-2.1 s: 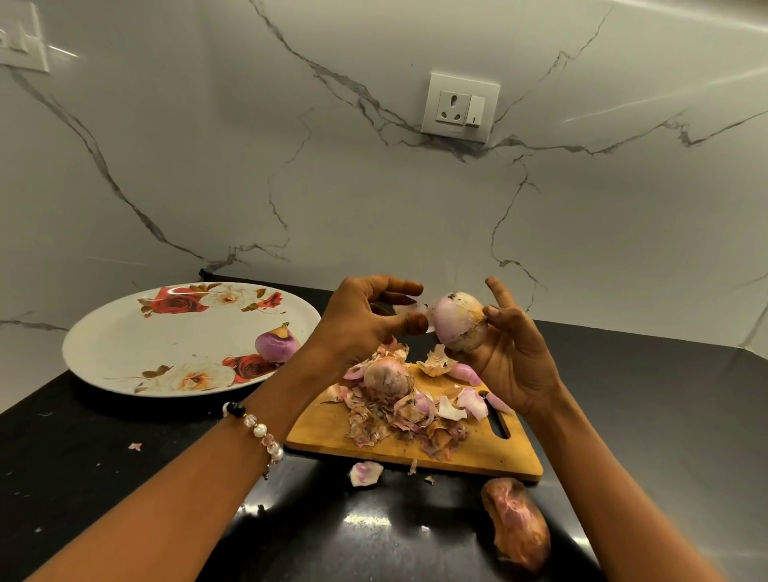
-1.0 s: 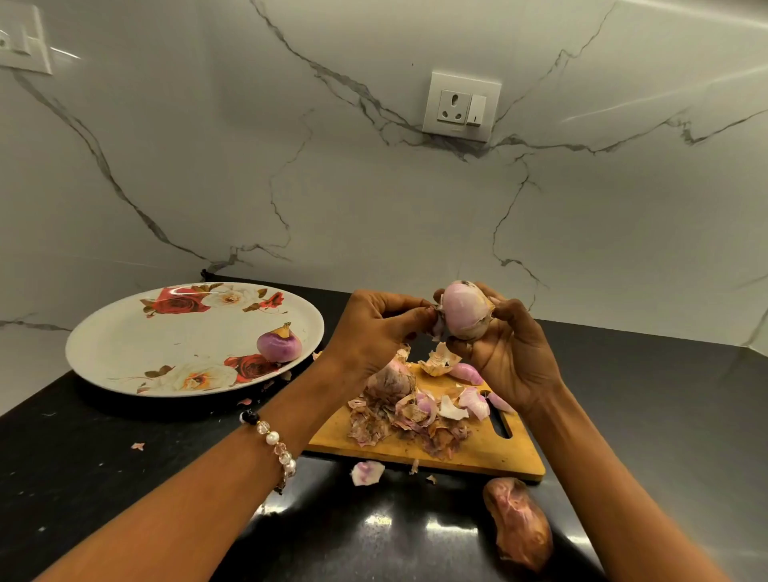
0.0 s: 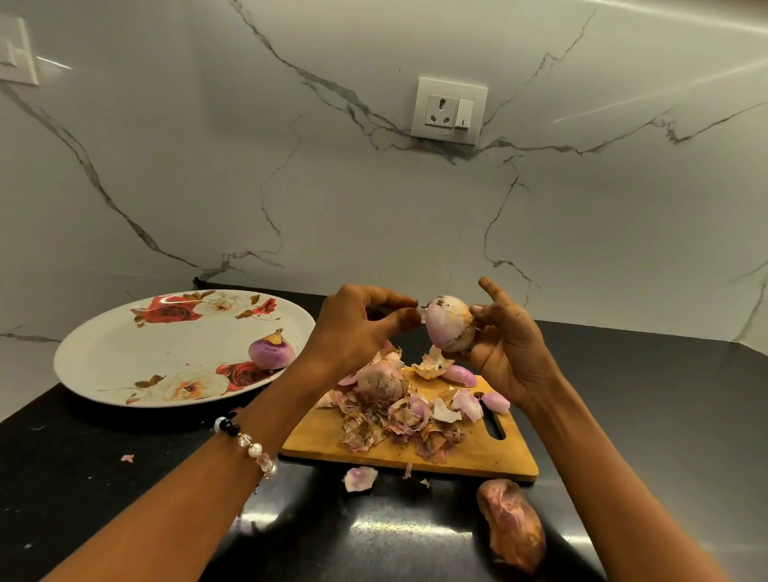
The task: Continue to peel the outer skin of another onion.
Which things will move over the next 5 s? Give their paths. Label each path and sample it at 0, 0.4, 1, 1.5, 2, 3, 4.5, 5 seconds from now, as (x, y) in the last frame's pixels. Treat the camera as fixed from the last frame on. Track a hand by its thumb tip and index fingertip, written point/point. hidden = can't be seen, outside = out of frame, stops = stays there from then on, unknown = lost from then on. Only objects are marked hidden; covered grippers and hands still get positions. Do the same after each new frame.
pale pink partly peeled onion: (450, 323) (443, 331) (438, 339) (430, 360) (429, 360) (429, 358) (427, 357) (423, 349)
left hand: (416, 315)/(414, 297) (413, 314)/(404, 312) (399, 306)/(406, 292) (423, 356)/(423, 346) (420, 354)/(424, 341) (417, 353)/(420, 337) (415, 344)/(412, 333) (398, 308)/(401, 307)
right hand: (471, 311)/(471, 277) (459, 317)/(460, 280) (448, 325)/(464, 284) (432, 338)/(463, 286) (430, 340)/(467, 292) (430, 342)/(466, 294) (427, 341)/(469, 294) (432, 335)/(465, 290)

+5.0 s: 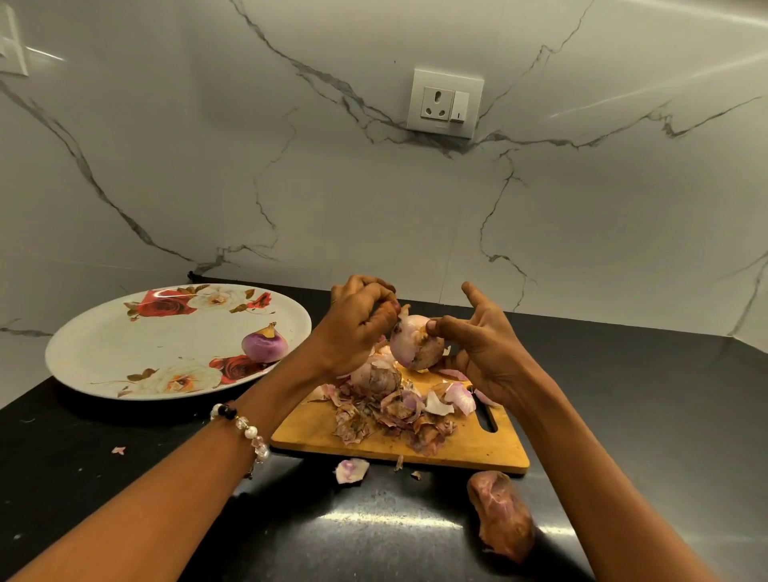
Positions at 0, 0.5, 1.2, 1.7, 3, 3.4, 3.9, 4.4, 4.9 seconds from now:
left hand: (391, 301)/(395, 301) (411, 314)/(406, 288) (397, 339)/(402, 306) (399, 344)/(403, 309) (375, 306)/(366, 307) (378, 314)/(382, 302) (411, 330)/(414, 316) (403, 311)/(399, 308) (366, 303)/(362, 294)
right hand: (425, 328)/(459, 284) (427, 326)/(461, 281) (421, 338)/(456, 278) (423, 339)/(457, 279) (420, 340)/(434, 270) (429, 333)/(451, 269) (425, 334)/(455, 277) (422, 341)/(448, 277) (429, 337)/(449, 270)

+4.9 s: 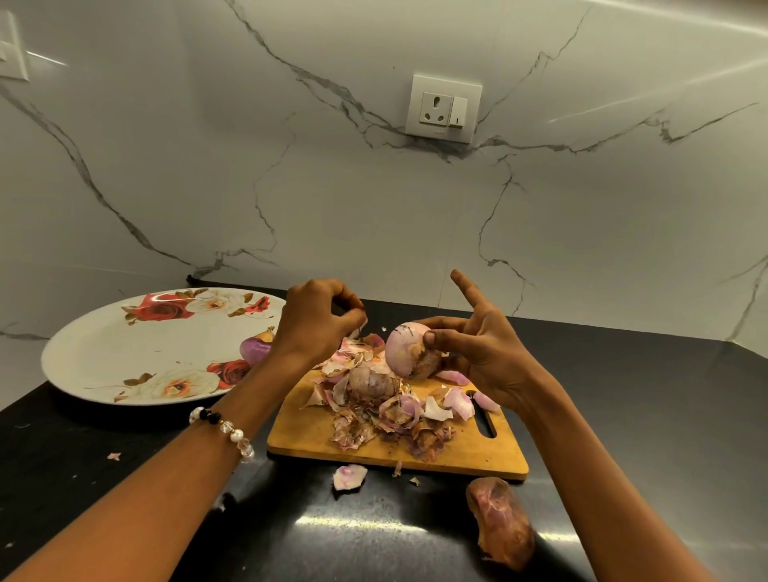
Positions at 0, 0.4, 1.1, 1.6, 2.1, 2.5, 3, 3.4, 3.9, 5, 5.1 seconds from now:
pale pink partly peeled onion: (413, 350) (417, 340) (402, 334) (393, 319) (396, 326) stops
left hand: (364, 307)/(360, 298) (393, 311)/(392, 298) (399, 322)/(396, 319) (393, 311)/(391, 316) (403, 326)/(395, 318) (402, 323)/(394, 316) (404, 330)/(391, 319) (403, 322)/(392, 313) (405, 333)/(391, 316) stops
right hand: (428, 341)/(448, 274) (431, 331)/(458, 275) (431, 314)/(431, 276) (400, 326)/(412, 285) (401, 332)/(427, 264) (404, 327)/(436, 261) (406, 330)/(437, 262) (406, 321)/(440, 263) (407, 332)/(443, 263) (406, 327)/(441, 268) (413, 323)/(442, 271)

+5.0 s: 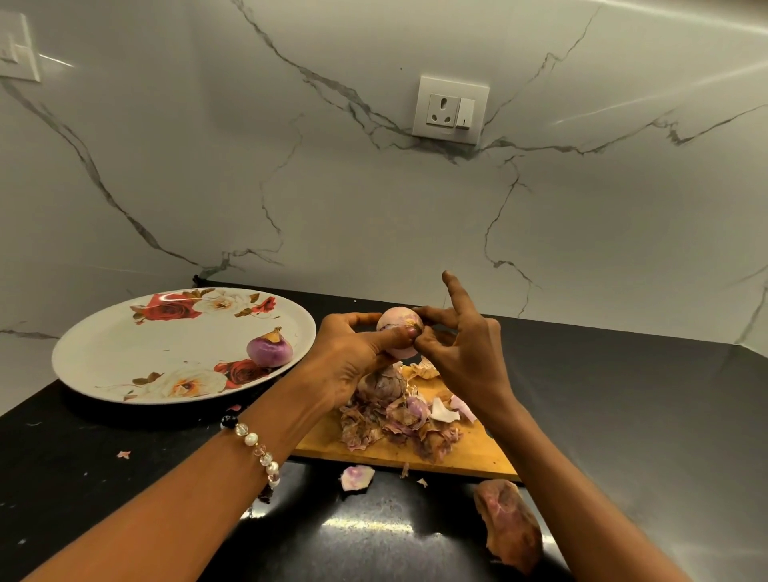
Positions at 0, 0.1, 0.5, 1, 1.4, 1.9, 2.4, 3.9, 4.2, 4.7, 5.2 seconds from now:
left hand: (414, 333)/(396, 317) (413, 332)/(396, 316) (399, 319)/(390, 315) (407, 324)/(386, 316) (403, 321)/(383, 309) (409, 324)/(386, 305) (412, 326)/(386, 305) (415, 318)/(386, 300) (411, 316)/(385, 303) (410, 317)/(386, 305) (415, 317)/(383, 297)
right hand: (414, 328)/(449, 269) (420, 325)/(450, 272) (417, 328)/(431, 273) (413, 337)/(437, 261) (414, 334)/(439, 262) (415, 327)/(454, 264) (420, 324)/(451, 268) (424, 315)/(448, 268) (436, 311)/(459, 261) (414, 317)/(443, 265) (418, 317)/(461, 263)

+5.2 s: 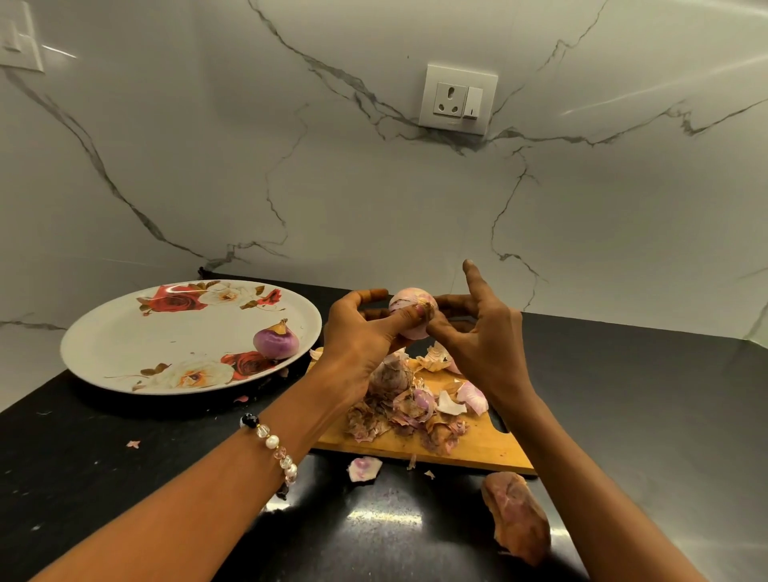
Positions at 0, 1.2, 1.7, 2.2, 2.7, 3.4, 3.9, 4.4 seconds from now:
pale pink partly peeled onion: (413, 312) (413, 308) (405, 302) (411, 306) (405, 297) (410, 312) (415, 311) (412, 302)
left hand: (422, 310)/(389, 290) (420, 308)/(393, 290) (416, 299)/(380, 283) (417, 301)/(386, 288) (393, 288)/(389, 296) (421, 309)/(385, 292) (426, 308)/(388, 288) (414, 297)/(385, 287)
right hand: (425, 309)/(469, 255) (437, 304)/(474, 262) (422, 306)/(455, 258) (439, 303)/(476, 248) (476, 296)/(499, 251) (432, 307)/(449, 262) (435, 300)/(455, 253) (440, 296)/(463, 245)

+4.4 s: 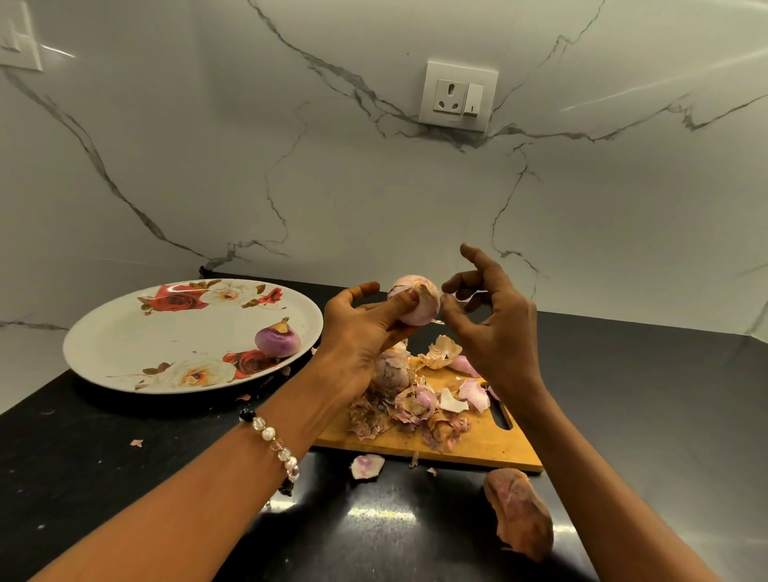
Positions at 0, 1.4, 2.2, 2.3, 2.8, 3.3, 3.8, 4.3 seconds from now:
pale pink partly peeled onion: (414, 300) (416, 300) (431, 307) (434, 307) (422, 301) (426, 306) (413, 298) (411, 292)
left hand: (416, 295)/(386, 285) (418, 297)/(384, 280) (424, 303)/(396, 289) (425, 304)/(399, 291) (417, 298)/(392, 288) (422, 302)/(395, 289) (413, 296)/(382, 285) (397, 285)/(390, 286)
right hand: (441, 293)/(465, 242) (433, 295)/(456, 246) (460, 300)/(462, 248) (462, 303)/(462, 247) (435, 298)/(450, 253) (457, 290)/(493, 239) (431, 298)/(477, 241) (458, 291)/(496, 244)

